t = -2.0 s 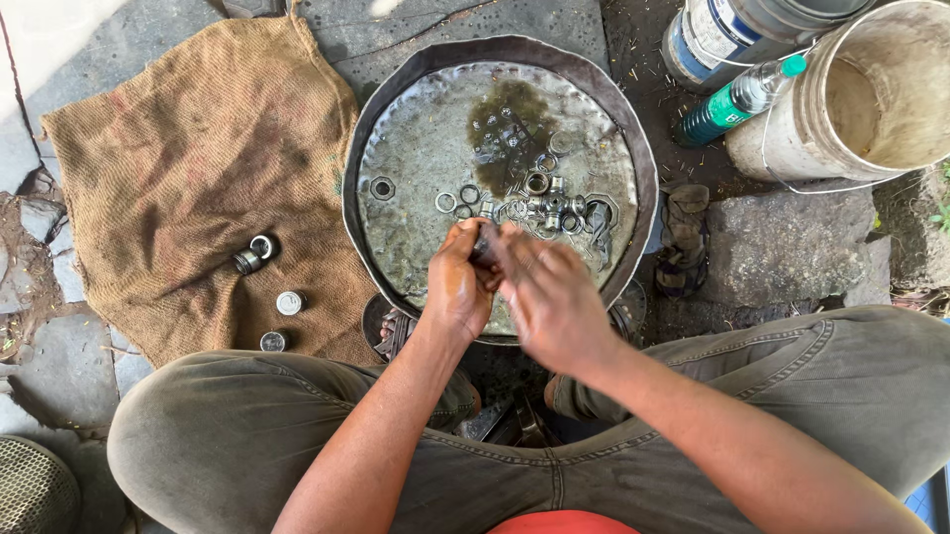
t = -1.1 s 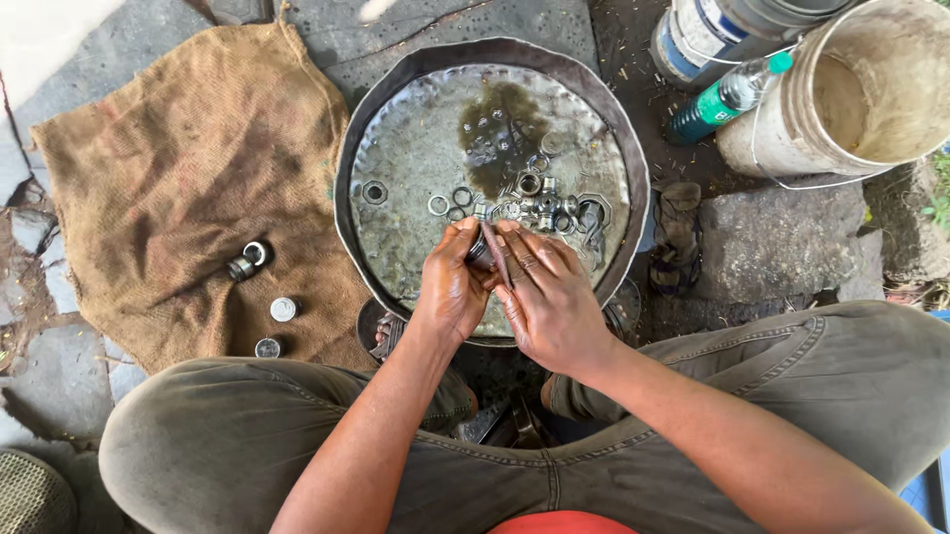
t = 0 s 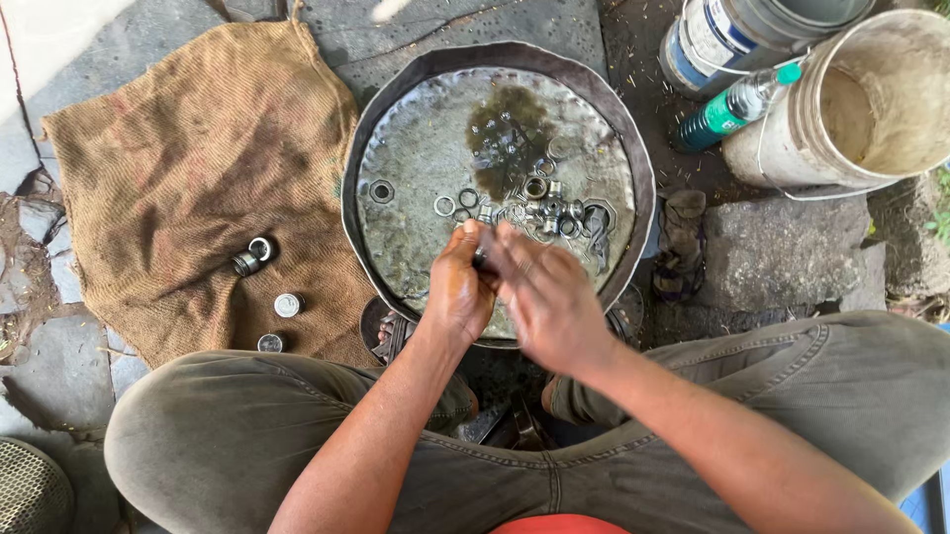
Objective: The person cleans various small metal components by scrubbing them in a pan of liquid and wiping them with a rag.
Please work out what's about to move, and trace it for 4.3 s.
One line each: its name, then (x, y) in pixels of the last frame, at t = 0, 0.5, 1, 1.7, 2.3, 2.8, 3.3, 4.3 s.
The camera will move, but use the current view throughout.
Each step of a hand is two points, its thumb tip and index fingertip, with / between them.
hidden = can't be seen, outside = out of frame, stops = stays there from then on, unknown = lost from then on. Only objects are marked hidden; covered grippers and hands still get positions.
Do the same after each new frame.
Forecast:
round steel bearing cup: (482, 255) (475, 252) (504, 240) (497, 247) (498, 248) (492, 244) (482, 238) (493, 238)
folded reddish-brown sandpaper: (490, 245) (487, 247) (522, 219) (512, 230) (516, 226) (511, 226) (507, 250) (512, 245)
left hand: (467, 224)/(484, 229) (463, 218)/(482, 222) (498, 224)/(499, 216) (489, 231)/(495, 220) (491, 226)/(497, 220) (493, 228)/(493, 219) (490, 226)/(488, 214) (485, 222)/(496, 208)
right hand: (507, 270)/(498, 221) (498, 278)/(491, 232) (526, 246)/(511, 218) (514, 260)/(511, 220) (523, 252)/(513, 222) (511, 261)/(504, 228) (515, 270)/(517, 231) (518, 264)/(517, 232)

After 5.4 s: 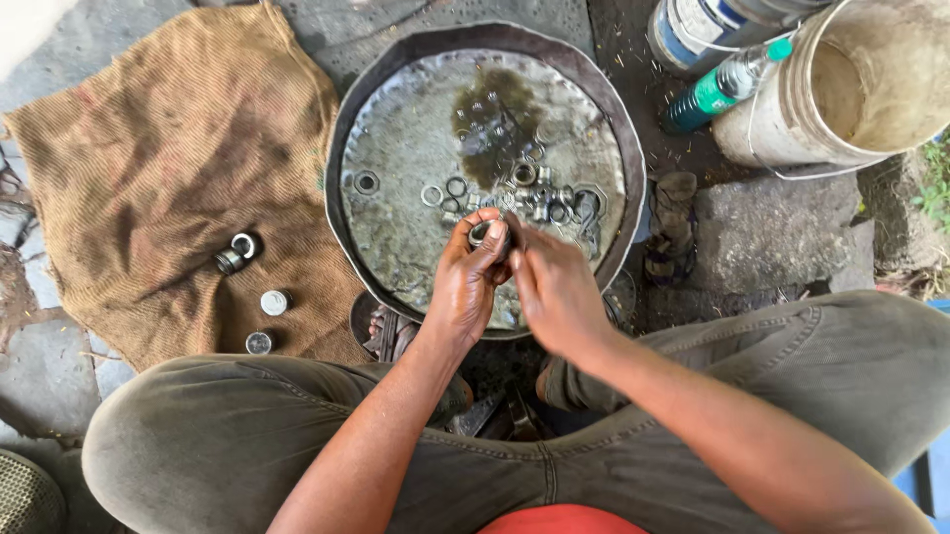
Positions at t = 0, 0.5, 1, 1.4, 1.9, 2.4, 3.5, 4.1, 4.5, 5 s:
round steel bearing cup: (488, 239) (492, 237) (491, 229) (480, 237) (469, 235) (481, 237) (475, 239) stops
folded reddish-brown sandpaper: (515, 230) (515, 238) (511, 234) (505, 239) (529, 222) (534, 214) (478, 231) (469, 223) (472, 233) (476, 223)
left hand: (493, 223)/(493, 210) (480, 219)/(492, 213) (473, 213)/(492, 203) (453, 214)/(477, 211) (440, 205)/(468, 204) (465, 200)/(479, 232) (458, 212)/(492, 235) (448, 206)/(472, 242) (451, 206)/(476, 235) (452, 209)/(479, 235)
right hand: (515, 260)/(516, 244) (517, 263)/(516, 244) (517, 261)/(514, 245) (503, 266)/(502, 242) (554, 214)/(526, 218) (557, 207)/(535, 207) (471, 295)/(480, 241) (465, 303)/(472, 246) (462, 305)/(475, 244) (470, 298)/(481, 245)

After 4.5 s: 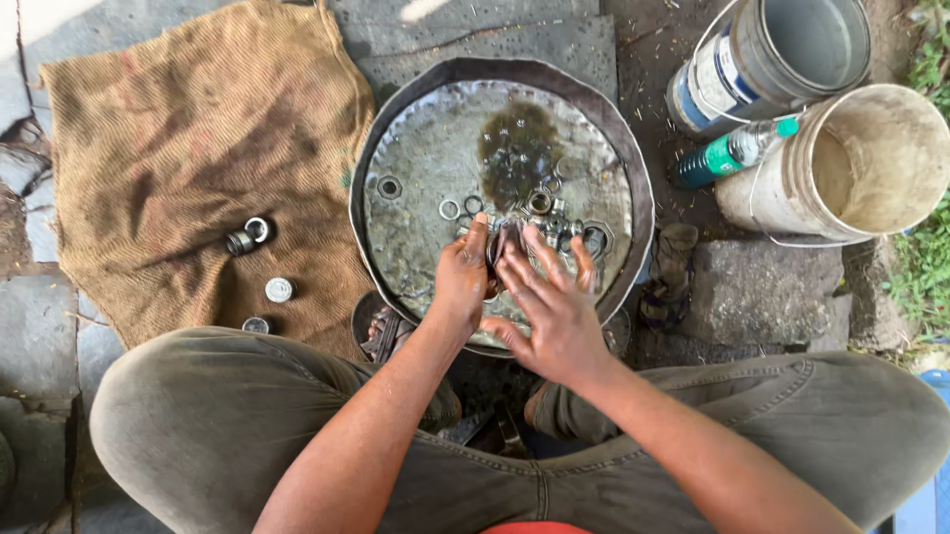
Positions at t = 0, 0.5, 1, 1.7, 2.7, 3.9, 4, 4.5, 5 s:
folded reddish-brown sandpaper: (508, 242) (510, 233) (503, 237) (516, 221) (511, 228) (505, 247) (517, 212) stops

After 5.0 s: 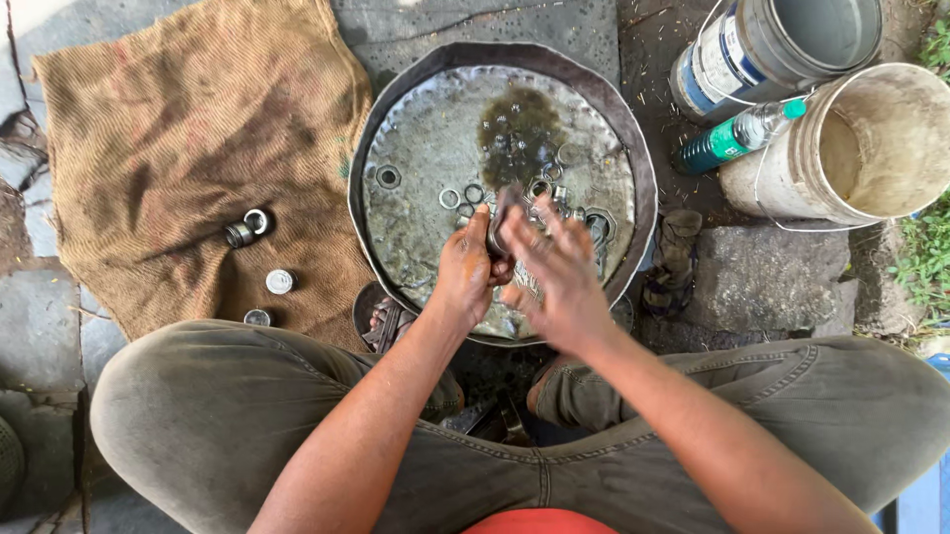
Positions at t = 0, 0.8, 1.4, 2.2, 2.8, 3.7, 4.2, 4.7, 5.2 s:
folded reddish-brown sandpaper: (508, 208) (520, 194) (496, 217) (497, 224) (504, 203) (501, 210) (497, 206) (501, 207) (505, 212)
right hand: (504, 301)/(504, 231) (502, 298)/(507, 223) (495, 318)/(496, 235) (499, 312)/(497, 230) (499, 306)/(501, 226) (503, 312)/(497, 236) (497, 311)/(492, 231) (500, 313)/(496, 234) (504, 317)/(502, 240)

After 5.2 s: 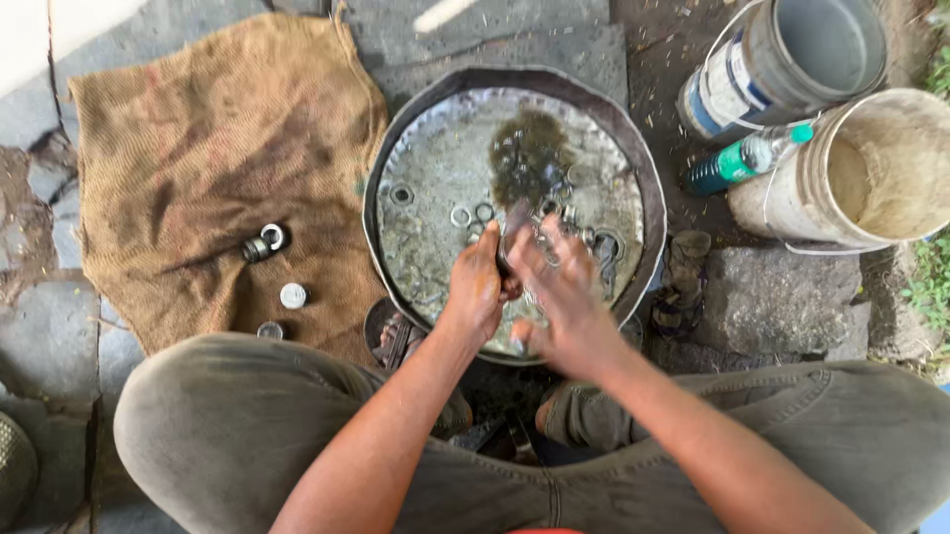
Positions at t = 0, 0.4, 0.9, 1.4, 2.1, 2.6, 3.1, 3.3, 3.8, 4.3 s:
folded reddish-brown sandpaper: (517, 224) (530, 216) (531, 218) (530, 217) (516, 235) (513, 238) (507, 243) (508, 236) (510, 234) (519, 223)

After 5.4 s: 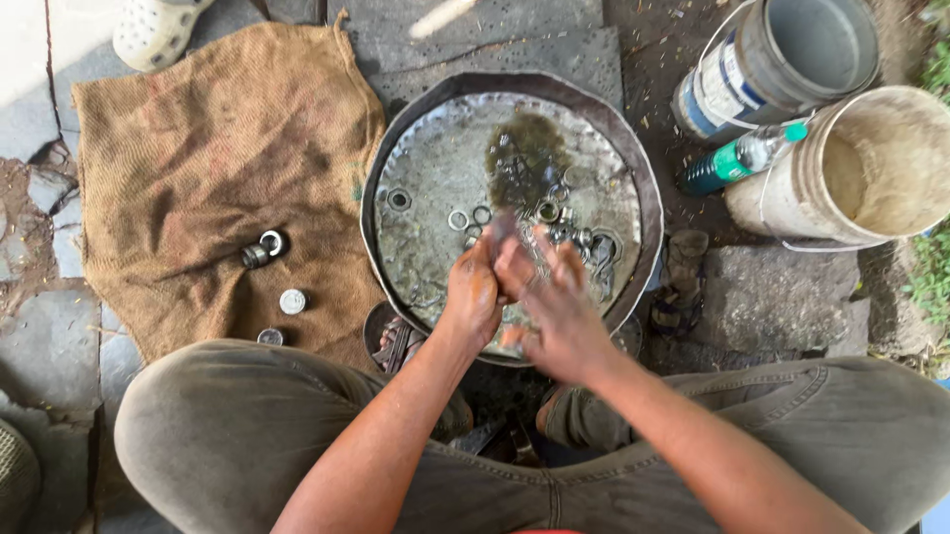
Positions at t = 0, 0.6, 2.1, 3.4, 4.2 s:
round steel bearing cup: (497, 263) (509, 252) (508, 256) (482, 236) (486, 241)
folded reddish-brown sandpaper: (503, 233) (524, 213) (523, 215) (508, 185) (508, 185)
small wet grey rag: (603, 255) (603, 255) (603, 255) (603, 255) (538, 91)
left hand: (481, 236)/(504, 248) (487, 229)/(507, 252) (485, 232)/(508, 248) (458, 210)/(478, 236) (467, 219)/(483, 244)
right hand: (508, 329)/(506, 252) (510, 321)/(519, 238) (508, 328)/(514, 250) (613, 229)/(625, 213) (567, 132)/(569, 122)

